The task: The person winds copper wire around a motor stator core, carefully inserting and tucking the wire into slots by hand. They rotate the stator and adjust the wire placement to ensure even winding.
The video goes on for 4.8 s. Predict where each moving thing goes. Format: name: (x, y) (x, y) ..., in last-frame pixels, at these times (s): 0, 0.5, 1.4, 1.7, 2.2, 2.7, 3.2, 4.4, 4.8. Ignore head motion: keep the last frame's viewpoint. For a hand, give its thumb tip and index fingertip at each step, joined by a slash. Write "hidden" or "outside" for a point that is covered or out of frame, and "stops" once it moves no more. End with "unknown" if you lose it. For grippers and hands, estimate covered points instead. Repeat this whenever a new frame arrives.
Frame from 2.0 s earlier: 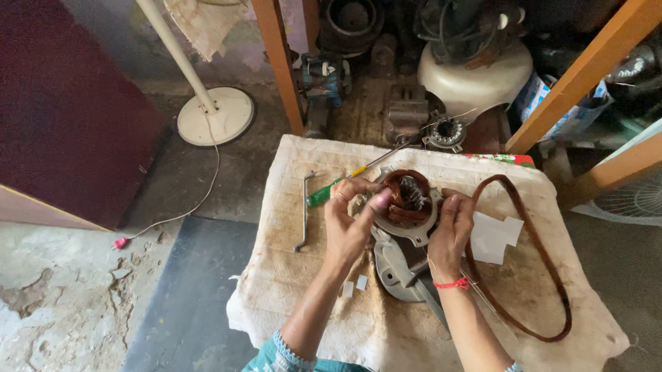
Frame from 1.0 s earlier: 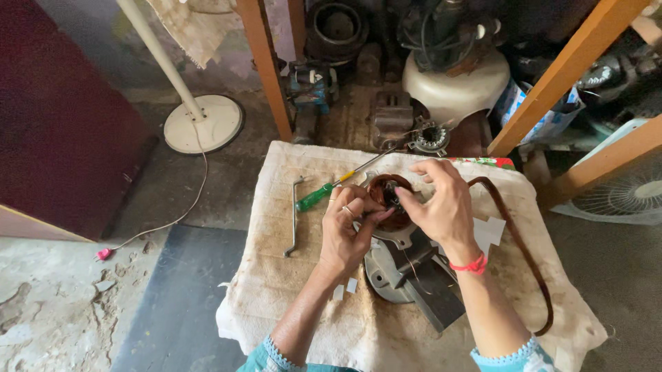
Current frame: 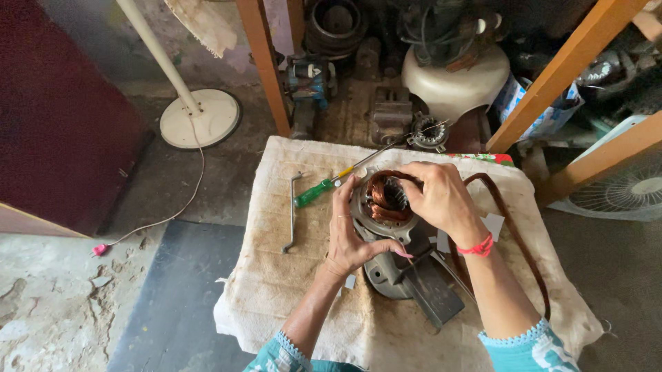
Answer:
right hand: (400, 182)/(396, 167) (399, 185)/(391, 168) (398, 186)/(401, 147) (394, 185)/(393, 151) (396, 180)/(390, 143) (401, 181)/(394, 141) (400, 177)/(382, 142) (403, 194)/(381, 153) (399, 188)/(385, 161)

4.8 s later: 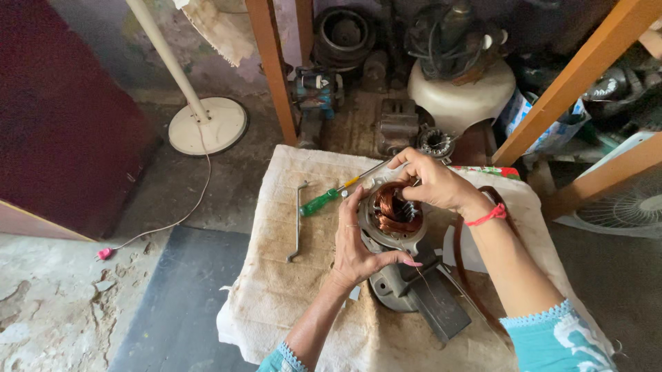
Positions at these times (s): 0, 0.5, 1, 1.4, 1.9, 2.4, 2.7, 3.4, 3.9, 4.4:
left hand: (411, 262)/(357, 187) (412, 263)/(359, 189) (411, 261)/(358, 186) (411, 259)/(359, 186) (411, 259)/(358, 186) (411, 259)/(358, 185) (410, 258)/(358, 186) (410, 258)/(356, 186) (412, 258)/(357, 187) (355, 219)/(354, 207)
right hand: (404, 197)/(390, 170) (402, 192)/(391, 177) (406, 184)/(398, 165) (408, 191)/(417, 154) (413, 187)/(409, 153) (413, 197)/(435, 174) (415, 191)/(426, 166) (408, 188)/(389, 171) (413, 184)/(412, 165) (430, 222)/(429, 217)

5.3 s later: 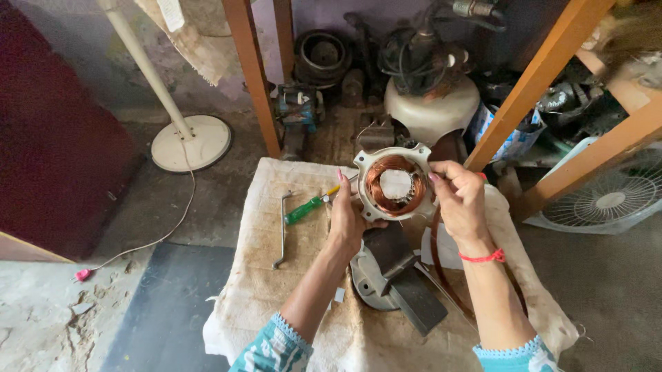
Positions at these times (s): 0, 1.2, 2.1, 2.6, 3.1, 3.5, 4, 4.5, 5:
motor stator with copper windings: (394, 184) (378, 179) (377, 168) stops
left hand: (339, 177)/(369, 182) (353, 159)/(375, 154) (342, 154)/(373, 144) (338, 156)/(368, 152) stops
right hand: (430, 179)/(426, 174) (390, 169)/(395, 159) (397, 211)/(416, 198) (384, 195)/(388, 197) (381, 198)/(381, 200) (375, 202)/(386, 191) (377, 187)/(379, 178) (382, 186)/(379, 174) (376, 200)/(383, 172)

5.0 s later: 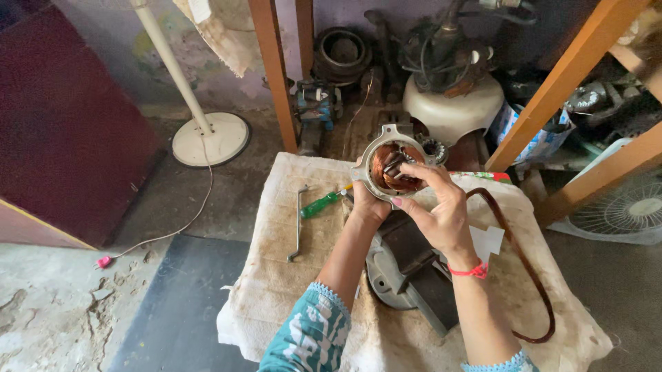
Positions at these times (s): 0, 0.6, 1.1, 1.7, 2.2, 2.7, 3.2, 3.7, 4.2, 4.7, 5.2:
motor stator with copper windings: (395, 166) (394, 173) (398, 183) (425, 181) (446, 205) (433, 202) (424, 200) (414, 197) (412, 200) (402, 201) (405, 200)
left hand: (360, 156)/(388, 149) (355, 161)/(389, 158) (364, 160)/(392, 157) (369, 161)/(401, 147) (420, 259)/(391, 207) (428, 243)/(422, 213) (420, 230)/(422, 205) (418, 219)/(422, 203) (409, 246)/(413, 241) (412, 261)/(384, 241) (387, 248)/(387, 243)
right hand: (396, 198)/(404, 168) (387, 215)/(386, 207) (432, 190)/(465, 164) (449, 174)/(454, 151) (451, 192)/(443, 166) (450, 182)/(425, 167) (436, 184)/(411, 168) (427, 183)/(407, 168) (412, 187)/(404, 165) (413, 184)/(403, 166) (417, 180)/(406, 164)

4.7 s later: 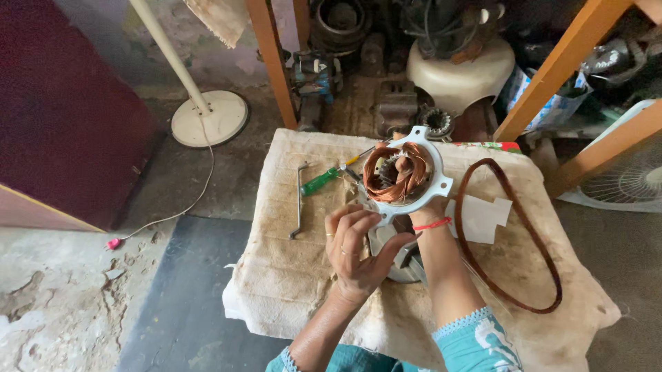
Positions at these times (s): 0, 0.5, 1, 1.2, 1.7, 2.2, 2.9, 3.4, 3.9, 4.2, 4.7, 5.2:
left hand: (410, 234)/(379, 215) (384, 222)/(382, 217) (367, 225)/(363, 226) (353, 224)/(346, 225) (379, 217)/(344, 194) (376, 204)/(370, 202) (364, 201)/(365, 190) (364, 194)/(362, 196) (367, 197)/(372, 182) (383, 210)/(378, 179) (368, 202)/(366, 192) (385, 199)/(384, 185)
right hand: (413, 155)/(403, 137) (418, 151)/(406, 134) (419, 149)/(409, 134) (421, 149)/(411, 135) (410, 156)/(407, 138) (430, 146)/(404, 135) (412, 152)/(401, 135) (432, 149)/(400, 138) stops

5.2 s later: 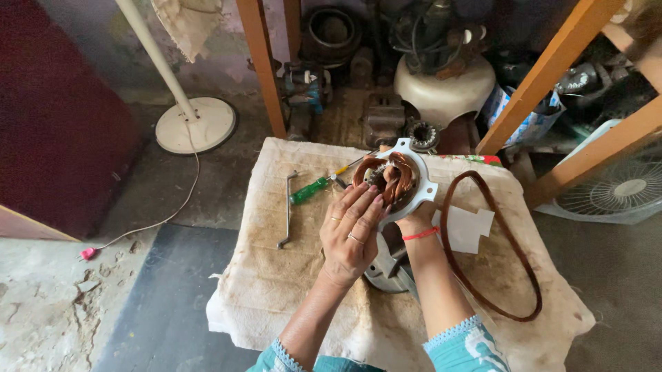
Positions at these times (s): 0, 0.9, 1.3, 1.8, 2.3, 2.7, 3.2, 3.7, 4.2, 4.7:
motor stator with copper windings: (391, 182) (396, 183) (393, 184) (411, 150) (398, 164) (390, 161) (387, 166) (389, 156) (390, 154) (390, 161)
left hand: (381, 211)/(381, 197) (388, 209)/(390, 195) (386, 205)/(394, 187) (343, 190)/(329, 145) (345, 161)/(401, 156) (348, 146)/(398, 143) (343, 149)/(401, 145) (343, 147)/(402, 146) (346, 145)/(398, 142) (346, 149)/(389, 146)
right hand: (421, 160)/(392, 149) (416, 164)/(395, 153) (419, 163)/(394, 153) (434, 139)/(437, 119) (410, 156)/(410, 125) (408, 154)/(416, 128) (415, 205)/(433, 186) (406, 191)/(419, 181) (403, 197)/(420, 183) (381, 192)/(382, 185)

